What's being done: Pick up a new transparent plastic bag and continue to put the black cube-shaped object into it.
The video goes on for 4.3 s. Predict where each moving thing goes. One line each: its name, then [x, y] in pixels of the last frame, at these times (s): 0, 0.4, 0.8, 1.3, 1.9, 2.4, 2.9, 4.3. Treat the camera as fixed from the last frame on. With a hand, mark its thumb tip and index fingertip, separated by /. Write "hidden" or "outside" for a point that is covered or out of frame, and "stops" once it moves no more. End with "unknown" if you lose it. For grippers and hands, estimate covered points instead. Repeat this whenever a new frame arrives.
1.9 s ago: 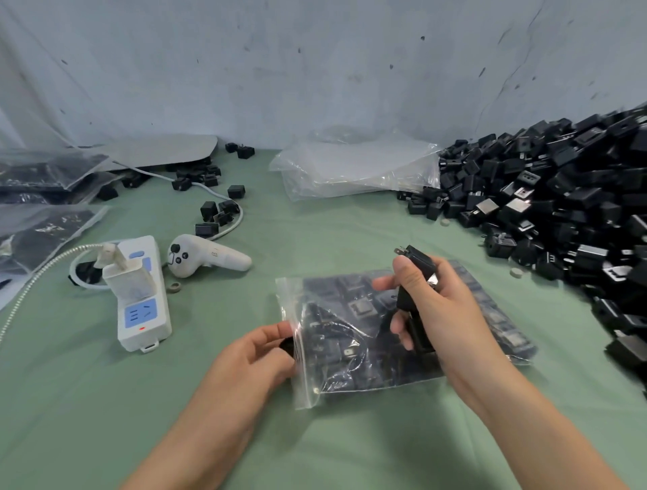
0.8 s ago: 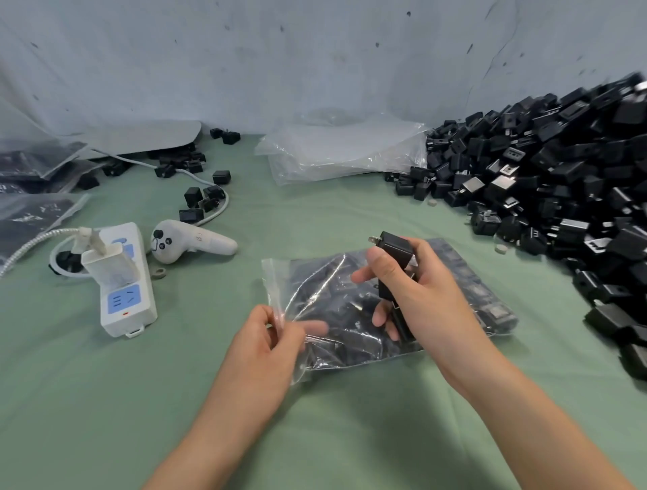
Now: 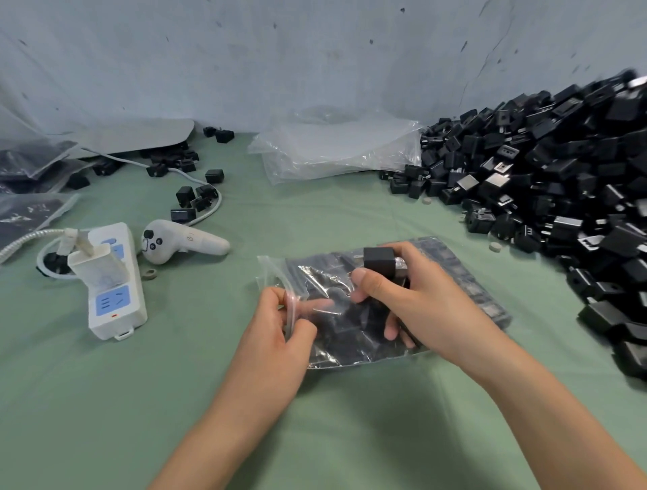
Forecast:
transparent zip bag of black chargers: [374, 305] [388, 305] [388, 305] [373, 310] [372, 309] [371, 310] [369, 308] [379, 304]
black cube charger: [380, 262] [322, 275] [240, 297] [275, 315] hidden hidden hidden hidden
black cube charger: hidden hidden hidden [208, 308] [208, 308] [247, 302] [290, 295] hidden
black cube charger: [366, 289] [359, 291] [397, 274] [412, 271] [394, 282] [389, 284] [400, 275] [264, 319]
left hand: [304, 320]/[308, 306] [298, 271]/[311, 257] [244, 310]/[240, 282] [278, 327]/[271, 297] [256, 330]/[275, 285] [253, 309]/[244, 289] [298, 287]/[288, 291] [279, 336]/[283, 301]
right hand: [357, 267]/[368, 262] [303, 305]/[312, 256] [363, 270]/[353, 252] [386, 264]/[371, 257] [368, 277]/[353, 268] [363, 277]/[348, 269] [384, 248]/[379, 253] [301, 318]/[296, 283]

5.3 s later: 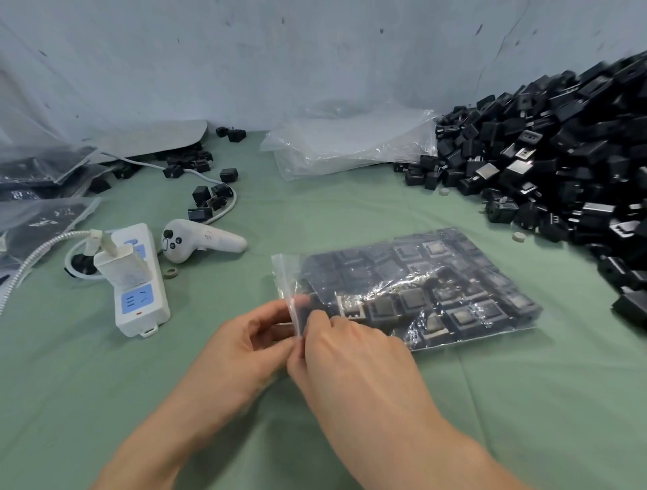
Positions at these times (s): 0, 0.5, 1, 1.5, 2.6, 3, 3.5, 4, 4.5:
black cube charger: hidden hidden hidden hidden [313, 297] [231, 300] [255, 315] hidden hidden
left hand: [310, 345]/[324, 309] [313, 337]/[331, 299] [323, 331]/[334, 310] [342, 312]/[347, 308] [306, 287]/[315, 265] [218, 290]/[222, 282] [250, 299]/[251, 295] [309, 333]/[322, 331] [301, 332]/[348, 329]
right hand: [306, 426]/[323, 388] [284, 325]/[300, 327] [311, 316]/[315, 317] [384, 295]/[383, 289] [317, 230]/[290, 216] [318, 288]/[277, 275] [334, 333]/[284, 323] [300, 330]/[296, 333] [297, 318]/[291, 327]

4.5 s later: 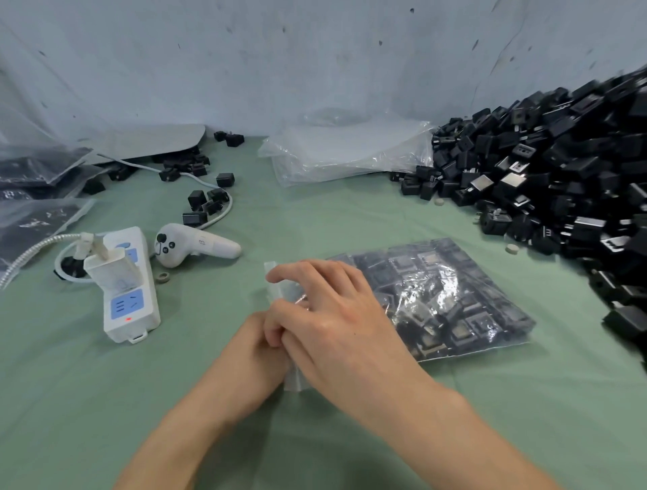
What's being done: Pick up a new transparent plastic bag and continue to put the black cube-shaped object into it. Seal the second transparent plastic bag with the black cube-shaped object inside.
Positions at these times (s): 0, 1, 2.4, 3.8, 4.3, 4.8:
transparent zip bag of black chargers: [402, 303] [408, 300] [397, 165] [378, 268] [372, 268] [367, 269]
left hand: [292, 342]/[340, 340] [280, 261]/[277, 270] [314, 179]/[321, 195] [299, 317]/[313, 339] [299, 317]/[313, 345] [306, 315]/[317, 335]
right hand: [289, 328]/[282, 337] [313, 334]/[314, 345] [477, 174]/[471, 182] [335, 321]/[324, 338] [317, 325]/[306, 349] [320, 319]/[306, 347]

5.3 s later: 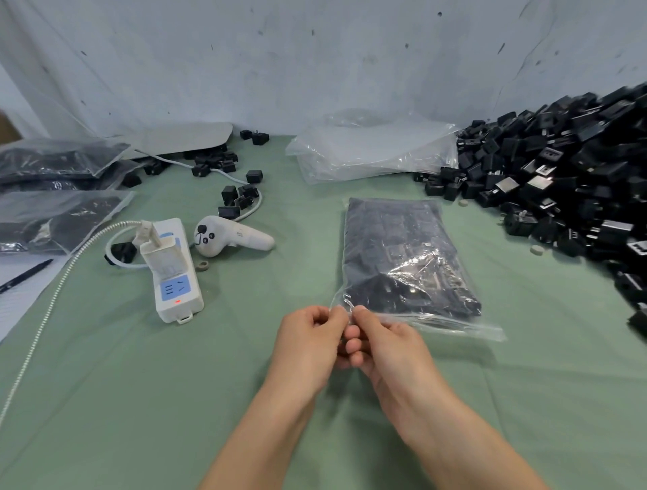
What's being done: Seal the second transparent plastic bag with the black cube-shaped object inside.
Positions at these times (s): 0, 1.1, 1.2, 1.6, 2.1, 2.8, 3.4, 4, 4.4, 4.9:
left hand: [343, 307]/[354, 327] [352, 302]/[359, 321] [352, 301]/[357, 321] [351, 300]/[360, 321] [335, 308]/[362, 324] [350, 302]/[357, 320] [342, 301]/[345, 318] [333, 295]/[334, 315] [316, 290]/[322, 307] [393, 307]/[402, 330]
right hand: [352, 308]/[343, 329] [364, 305]/[348, 325] [360, 305]/[344, 322] [351, 307]/[345, 323] [350, 311]/[351, 325] [359, 316]/[371, 326] [403, 320]/[419, 319] [432, 322]/[456, 325] [421, 325]/[440, 333] [420, 328]/[436, 336]

